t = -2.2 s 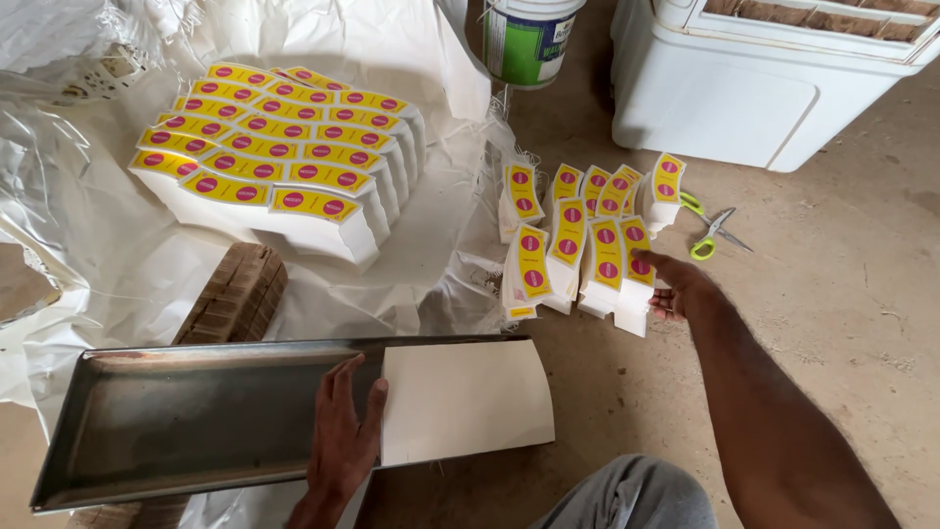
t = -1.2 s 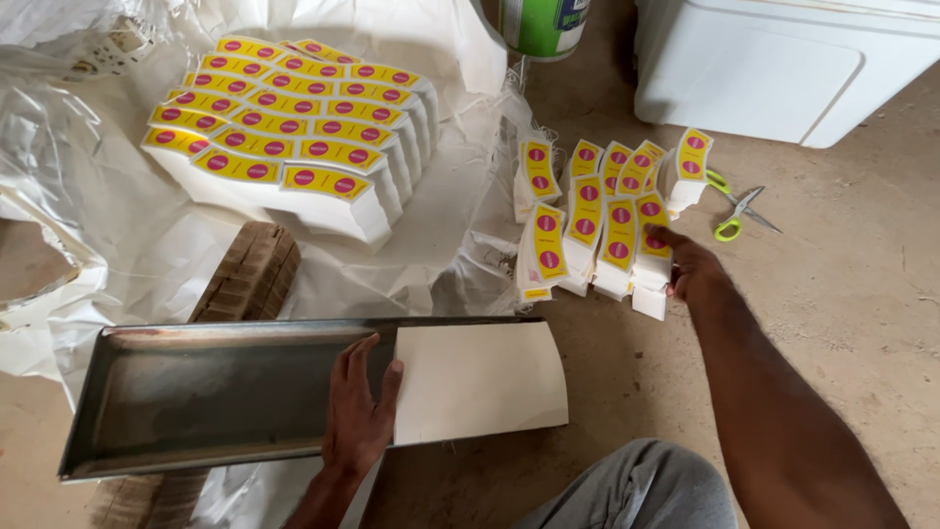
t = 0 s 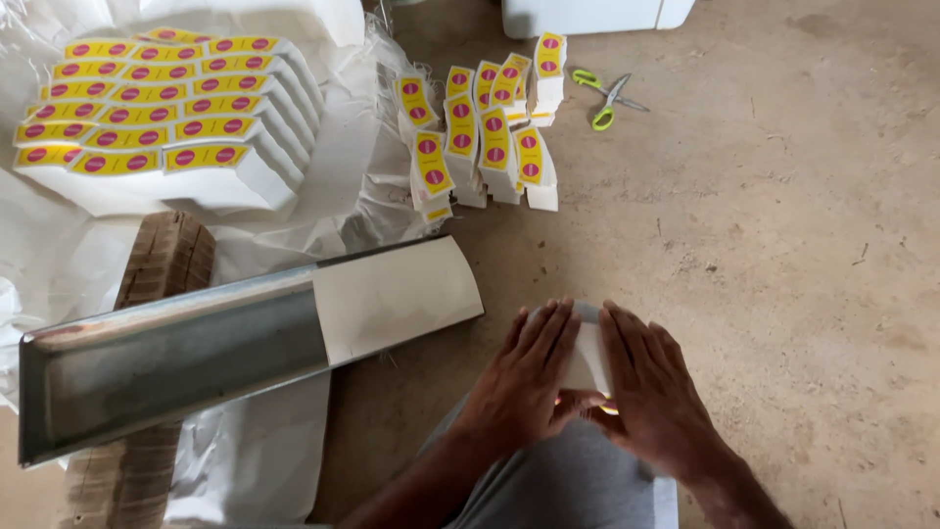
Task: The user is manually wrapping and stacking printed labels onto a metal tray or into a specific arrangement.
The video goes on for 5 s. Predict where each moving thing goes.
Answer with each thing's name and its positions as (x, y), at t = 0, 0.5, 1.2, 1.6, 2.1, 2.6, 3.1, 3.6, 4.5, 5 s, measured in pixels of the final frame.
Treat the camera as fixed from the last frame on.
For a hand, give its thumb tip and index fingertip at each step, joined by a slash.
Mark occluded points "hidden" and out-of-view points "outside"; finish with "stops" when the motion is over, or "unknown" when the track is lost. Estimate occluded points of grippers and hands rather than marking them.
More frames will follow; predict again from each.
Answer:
stack of yellow printed labels: (587, 360) (592, 371) (586, 373) (582, 373) (588, 367) (475, 335) (205, 336) (259, 334) (262, 364) (291, 355)
left hand: (601, 407)/(570, 321) (577, 413)/(556, 332) (575, 414)/(546, 331) (574, 417)/(534, 324) (566, 401)/(543, 323) (470, 366)/(414, 305) (252, 352)/(149, 349) (295, 379)/(221, 341) (274, 286)/(273, 276) (322, 284)/(301, 292)
right hand: (589, 422)/(602, 315) (617, 414)/(656, 343) (617, 422)/(652, 349) (595, 412)/(647, 338) (599, 401)/(656, 337) (504, 369)/(517, 316) (250, 284)/(268, 301) (233, 307)/(273, 295) (350, 262)/(380, 269) (407, 280)/(420, 279)

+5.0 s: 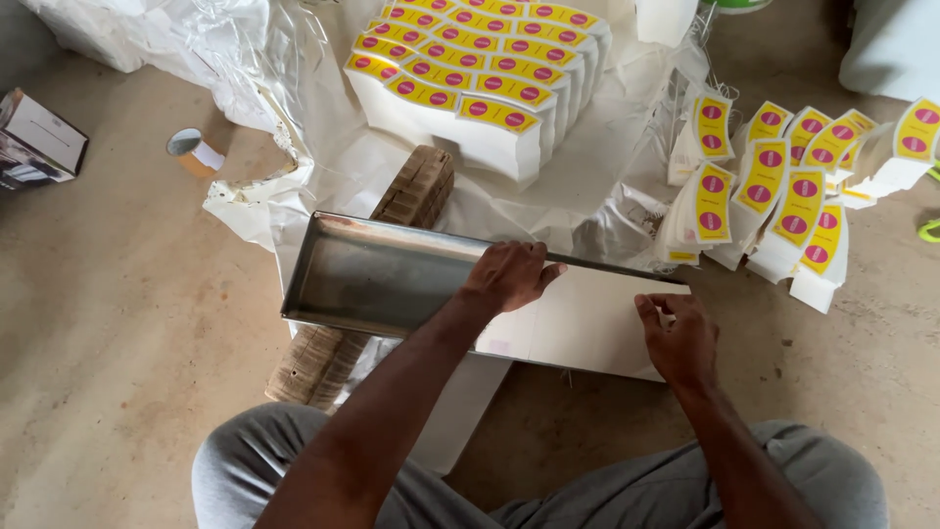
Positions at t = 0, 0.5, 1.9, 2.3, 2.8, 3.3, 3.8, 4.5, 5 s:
stack of yellow printed labels: (508, 317) (508, 319) (505, 298) (512, 302) stops
stack of yellow printed labels: (821, 250) (821, 250) (821, 250) (808, 234) (802, 234) (823, 237) (900, 420) outside outside
left hand: (564, 267)/(535, 265) (561, 271)/(538, 263) (549, 267)/(527, 239) (548, 266)/(527, 240) (548, 265)/(525, 241) (547, 267)/(525, 241) (857, 430)/(867, 334) (805, 513)/(827, 455) outside/(844, 468)
right hand: (640, 299)/(649, 302) (634, 300)/(649, 294) (857, 236)/(857, 258) (795, 228)/(814, 258) (789, 226)/(803, 252) (814, 230)/(820, 245) (882, 439)/(919, 394) outside outside

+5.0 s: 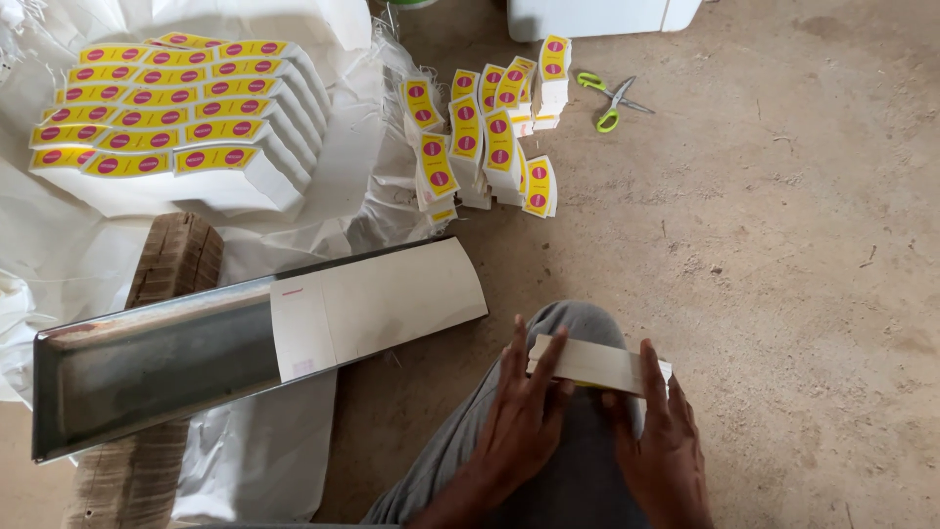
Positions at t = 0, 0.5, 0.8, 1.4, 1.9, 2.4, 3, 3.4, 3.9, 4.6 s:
left hand: (573, 385)/(566, 330) (590, 378)/(570, 320) (578, 372)/(565, 317) (555, 375)/(532, 342) (554, 379)/(540, 358) (554, 381)/(539, 361) (553, 374)/(544, 362) (545, 362)/(542, 345) (560, 379)/(568, 322) (567, 375)/(559, 322)
right hand: (602, 398)/(646, 341) (594, 397)/(657, 332) (606, 389)/(659, 336) (618, 386)/(645, 341) (616, 388)/(643, 341) (615, 389)/(643, 343) (616, 390)/(638, 344) (620, 388)/(638, 341) stops

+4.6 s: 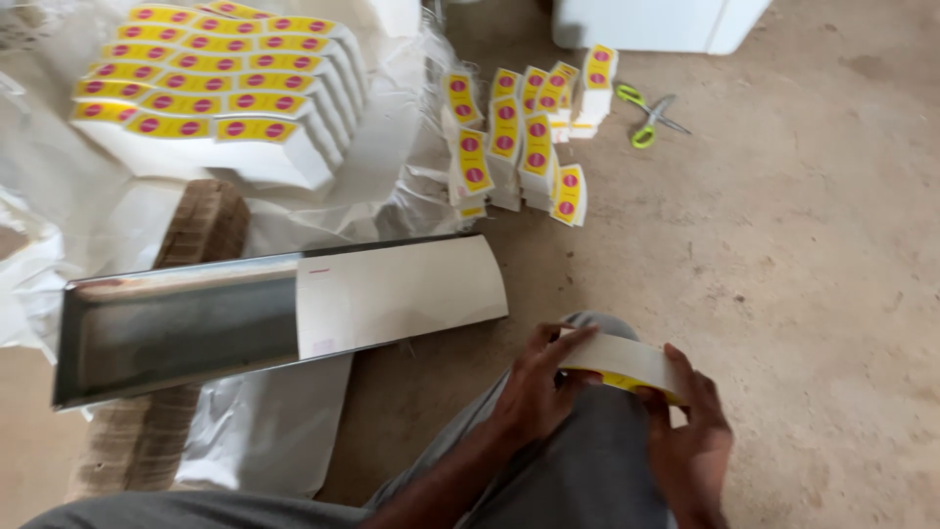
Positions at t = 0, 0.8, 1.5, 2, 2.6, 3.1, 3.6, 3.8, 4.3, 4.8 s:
stack of yellow printed labels: (620, 363) (213, 301) (272, 322) (273, 323) (283, 316) (288, 322) (279, 329) stops
left hand: (590, 372)/(589, 319) (209, 341)/(138, 325) (256, 370)/(220, 351) (243, 334)/(236, 336) (220, 304)/(235, 311) (234, 316)/(245, 332) (271, 356)/(241, 355) (264, 339)/(242, 343) (249, 294)/(235, 305) (252, 290)/(243, 309)
right hand: (648, 389)/(677, 343) (253, 346)/(254, 318) (254, 299)/(222, 311) (253, 265)/(234, 263) (255, 259)/(253, 263) (241, 277)/(251, 277) (273, 264)/(278, 257) (470, 173)/(472, 189) (531, 138)/(552, 169) (511, 147)/(528, 173)

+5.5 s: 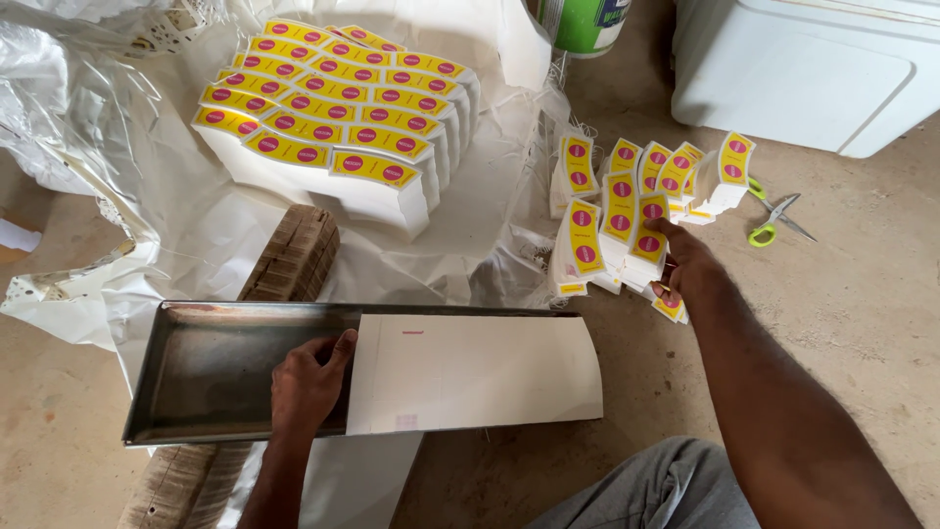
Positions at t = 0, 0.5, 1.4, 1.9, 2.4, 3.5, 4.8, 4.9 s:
stack of yellow printed labels: (649, 235) (684, 238) outside outside outside outside (469, 441) (342, 405)
left hand: (357, 335)/(335, 348) (354, 334)/(335, 339) outside outside outside/(763, 520) outside/(756, 518) (470, 495)/(398, 429) (383, 454)/(293, 416)
right hand: (646, 223)/(651, 245) (684, 232)/(684, 240) outside outside outside outside outside/(530, 479) outside/(431, 528)

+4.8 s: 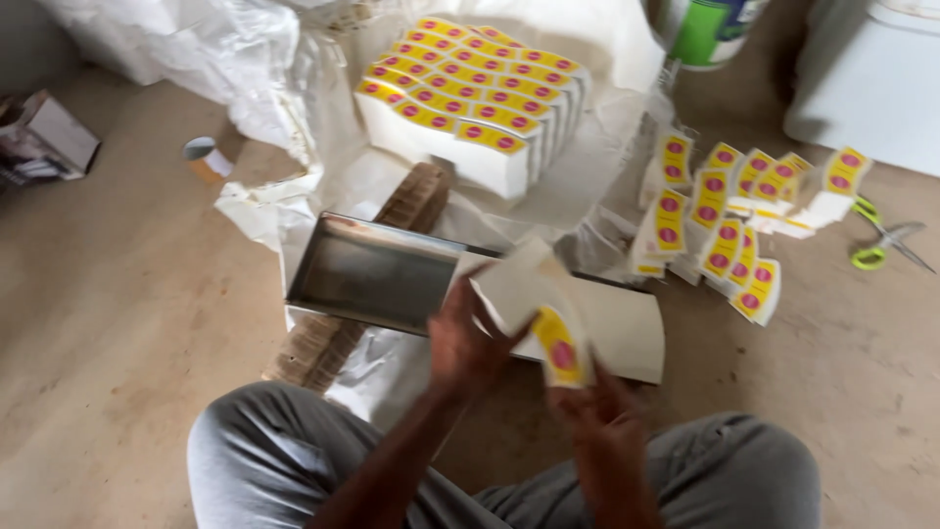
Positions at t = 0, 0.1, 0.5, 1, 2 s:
stack of yellow printed labels: (540, 306) (455, 257) (416, 256) (428, 279) (426, 283)
left hand: (538, 318)/(497, 263) (481, 286)/(431, 243) (434, 277)/(377, 241) (439, 315)/(396, 277) (402, 251)/(400, 265)
right hand: (567, 389)/(582, 346) (499, 389)/(506, 343) (458, 252)/(400, 217) (456, 264)/(409, 252) (431, 234)/(447, 247)

